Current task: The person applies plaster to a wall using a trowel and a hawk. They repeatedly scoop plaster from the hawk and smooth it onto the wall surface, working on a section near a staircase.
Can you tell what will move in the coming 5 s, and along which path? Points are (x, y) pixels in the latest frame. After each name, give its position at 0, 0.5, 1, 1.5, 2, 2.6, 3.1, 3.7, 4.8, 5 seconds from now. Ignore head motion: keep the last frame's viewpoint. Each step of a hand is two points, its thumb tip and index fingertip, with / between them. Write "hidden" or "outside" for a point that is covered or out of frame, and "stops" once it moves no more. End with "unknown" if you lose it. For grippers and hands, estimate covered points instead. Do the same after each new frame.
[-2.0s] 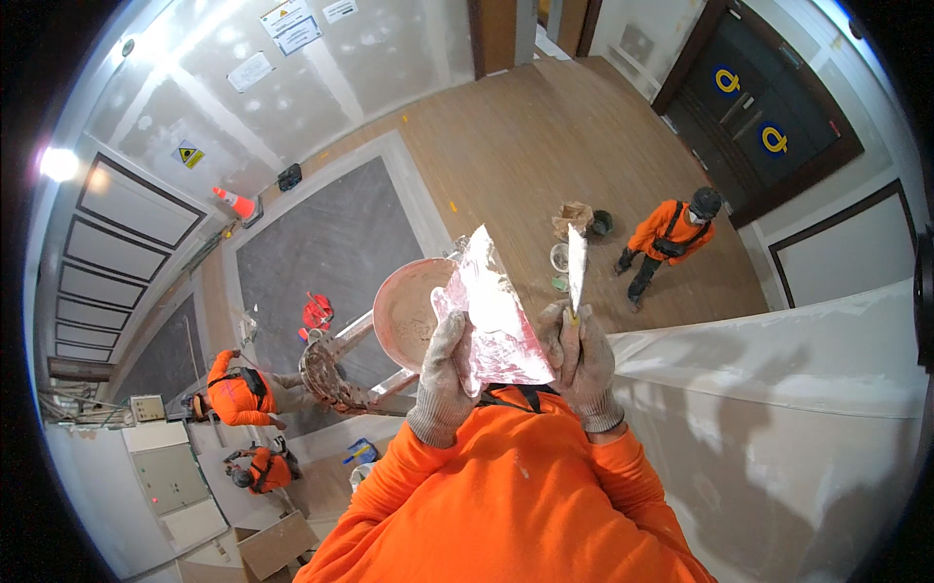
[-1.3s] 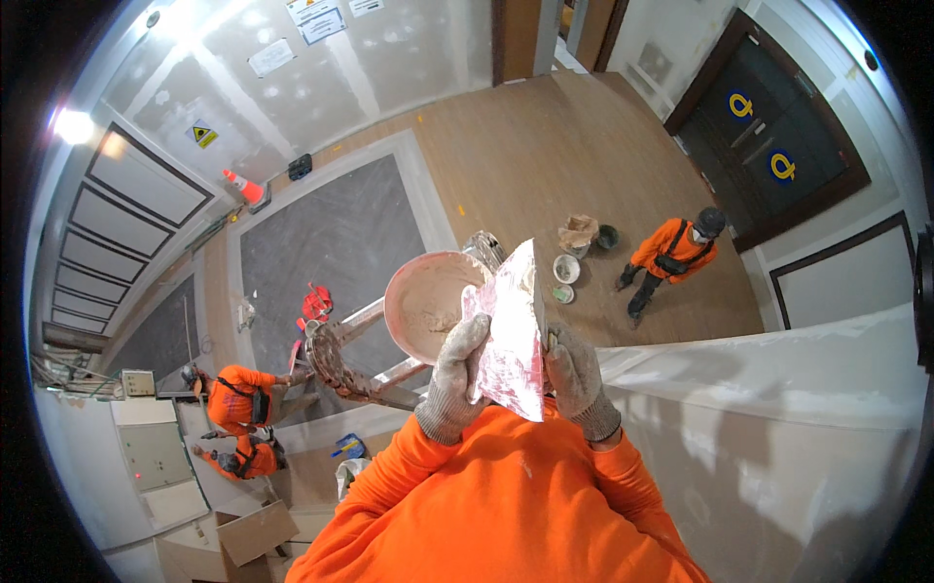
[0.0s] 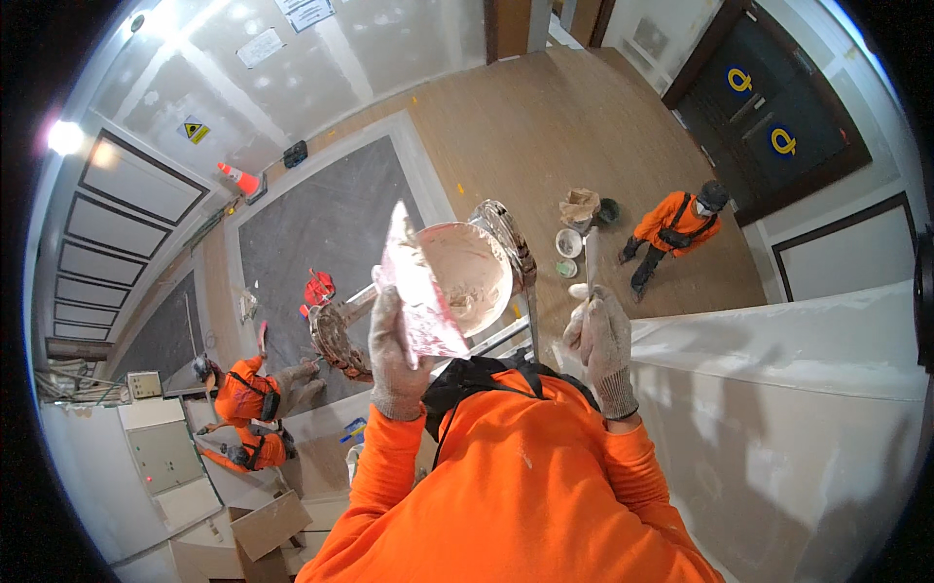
wide red plaster-stained scraper (hawk): (417, 291) (419, 281) (466, 306) (466, 313) (378, 270) (412, 214) (535, 160) (539, 170) stops
small metal putty knife: (591, 270) (560, 279) (535, 311) (541, 302) (566, 305) (603, 304) (885, 371) hidden hidden hidden
left hand: (402, 304)/(401, 275) (391, 291)/(406, 269) (429, 299)/(450, 278) (423, 300)/(446, 281) (345, 272)/(358, 256) (390, 239)/(381, 213) (519, 199)/(511, 152) (513, 199)/(513, 161) (514, 197)/(500, 156) (522, 203)/(513, 158)
right hand: (593, 299)/(574, 300) (561, 319)/(562, 294) (561, 329)/(548, 306) (573, 314)/(548, 329) (569, 318)/(553, 334) (618, 341)/(605, 341) (868, 446)/(888, 406) unknown

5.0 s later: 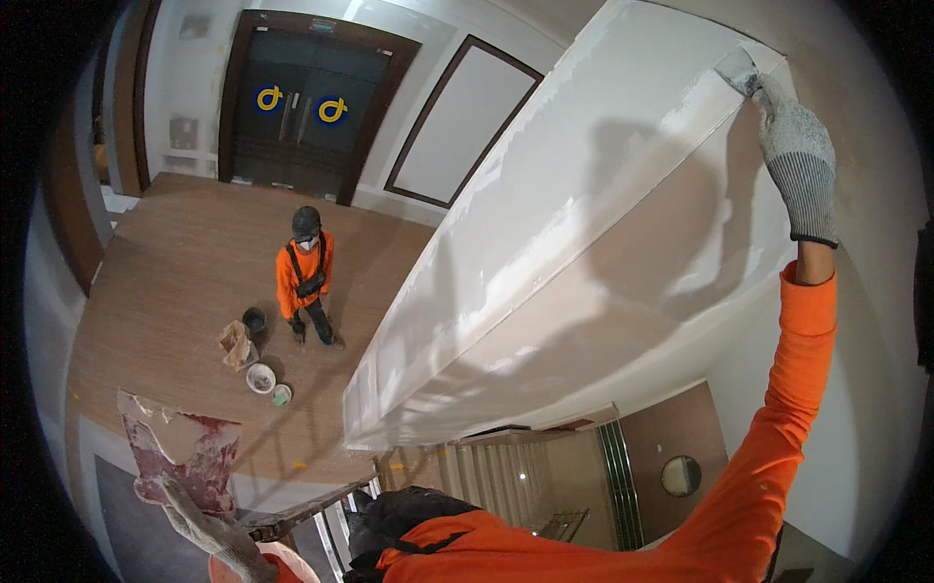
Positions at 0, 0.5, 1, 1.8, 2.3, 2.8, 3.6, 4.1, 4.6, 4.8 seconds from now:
wide red plaster-stained scraper (hawk): (180, 449) (178, 449) (177, 453) (175, 452) (177, 455) (172, 460) (169, 461) (179, 457) (160, 438) (176, 446)
small metal putty knife: (744, 77) (704, 118) (573, 232) (546, 260) (465, 345) (475, 335) (471, 335) (470, 332) (331, 516) (297, 569)
left hand: (204, 489)/(159, 473) (203, 489)/(161, 473) (197, 488)/(158, 470) (217, 486)/(156, 472) (199, 488)/(159, 473) (192, 513)/(153, 477) (189, 509)/(150, 480) (192, 507)/(156, 472) (137, 462)/(143, 445) (149, 451)/(159, 446)
right hand: (760, 117)/(762, 91) (724, 178)/(717, 140) (606, 287)/(595, 241) (537, 312)/(541, 301) (462, 371)/(464, 376) (470, 357)/(462, 362) (465, 353)/(455, 358) (468, 352)/(458, 354) (374, 507)/(356, 493) (339, 557)/(319, 548)

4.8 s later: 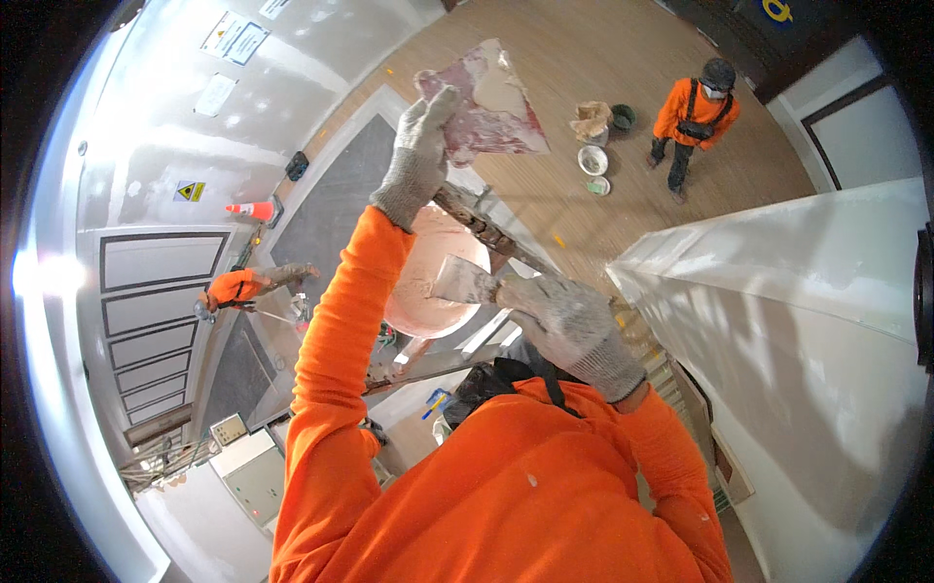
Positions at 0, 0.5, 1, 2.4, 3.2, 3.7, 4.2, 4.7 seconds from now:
wide red plaster-stained scraper (hawk): (482, 105) (490, 108) (488, 115) (459, 111) (473, 113) (474, 115) outside hidden
small metal putty knife: (474, 284) (459, 254) (468, 260) hidden hidden hidden hidden hidden
left hand: (445, 89)/(461, 95) (475, 95)/(484, 104) (471, 98)/(480, 99) (424, 116)/(431, 104) (454, 101)/(460, 105) (502, 77)/(500, 75) outside unknown
right hand: (521, 314)/(516, 289) (475, 278)/(485, 256) (483, 237)/(491, 208) (475, 244)/(471, 213) (469, 246)/(467, 186) unknown

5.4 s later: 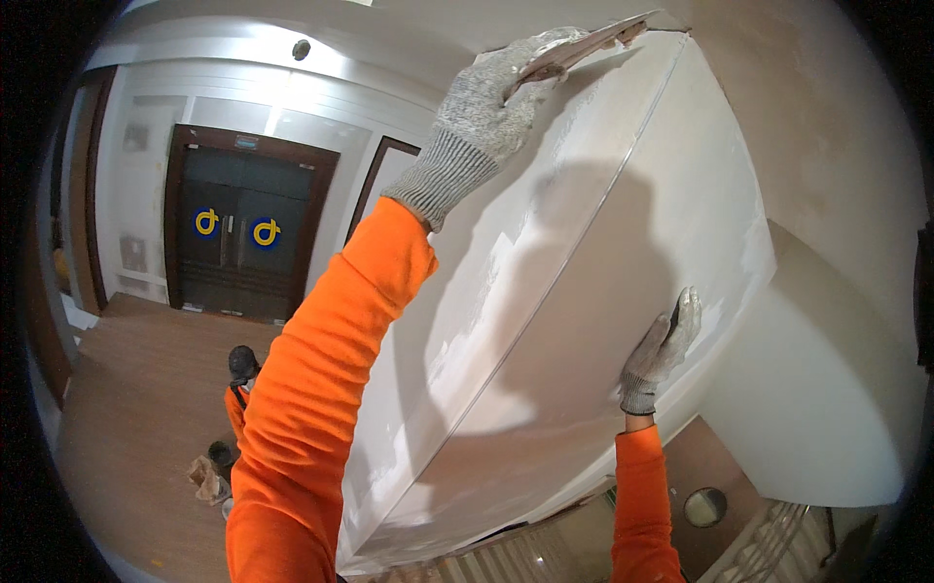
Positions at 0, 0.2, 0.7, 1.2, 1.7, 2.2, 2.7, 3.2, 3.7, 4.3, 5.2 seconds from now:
wide red plaster-stained scraper (hawk): (587, 48) (592, 53) (492, 72) (532, 196) (523, 238) (538, 231) (588, 260) (601, 302) (310, 226) (549, 219) (480, 332)
left hand: (552, 84)/(560, 43) (558, 92)/(565, 53) (473, 145)/(480, 87) (518, 270)/(515, 185) (545, 326)/(523, 238) (583, 329)/(561, 246) (643, 354)/(642, 289) (656, 424)/(658, 339) (290, 289)/(273, 232) (466, 271)/(510, 221) (444, 364)/(470, 328)
right hand: (664, 315)/(686, 293) (666, 315)/(687, 293) (663, 313)/(686, 290) (661, 312)/(679, 289) (618, 349)/(613, 317) (616, 235)/(626, 239) (682, 259)/(685, 265) (702, 383)/(697, 367) (683, 255)/(694, 237) (679, 262)/(695, 249) (673, 255)/(693, 239)

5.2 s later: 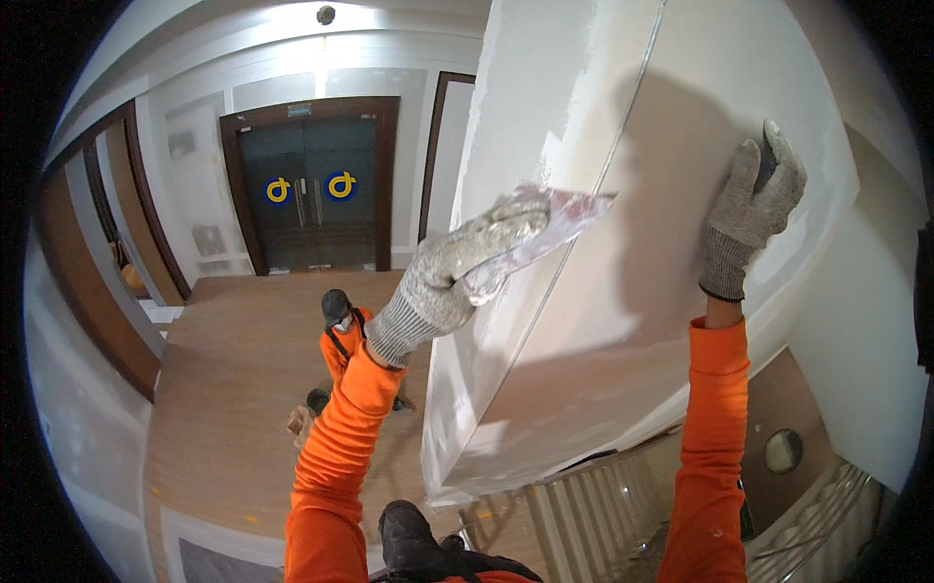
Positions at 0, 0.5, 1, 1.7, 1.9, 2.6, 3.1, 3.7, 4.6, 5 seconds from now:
wide red plaster-stained scraper (hawk): (540, 233) (565, 89) (528, 268) (563, 187) (521, 282) (561, 178) outside (534, 65) (532, 153) (621, 2)
left hand: (505, 272)/(527, 229) (521, 155)/(524, 111) (488, 301)/(516, 253) (490, 221)/(542, 186) (463, 299)/(507, 262) (494, 212)/(523, 157) (556, 24)/outside (465, 121)/(477, 89) (454, 197)/(488, 162) (541, 46)/(561, 19)

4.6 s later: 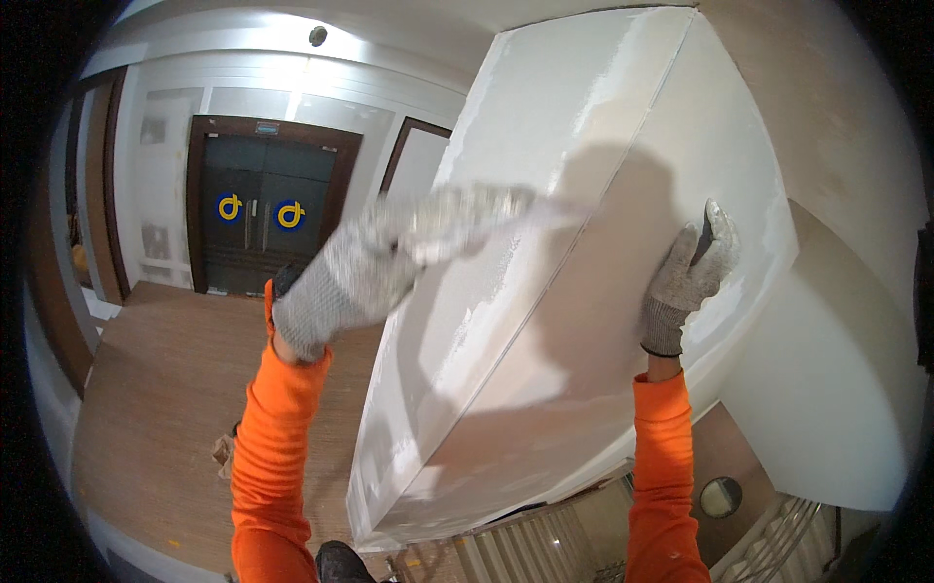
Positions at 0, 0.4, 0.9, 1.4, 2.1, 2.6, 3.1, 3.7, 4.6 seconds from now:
wide red plaster-stained scraper (hawk): (511, 222) (608, 100) (518, 220) (595, 121) (600, 134) (608, 30) (526, 246) (604, 119) (522, 273)
left hand: (438, 251)/(473, 225) (533, 128)/(555, 106) (456, 246)/(480, 217) (522, 144)/(527, 121) (528, 151)/(555, 115) (558, 64)/(551, 51) (458, 251)/(485, 227) (558, 152)/(576, 118) (487, 308)/(518, 263)

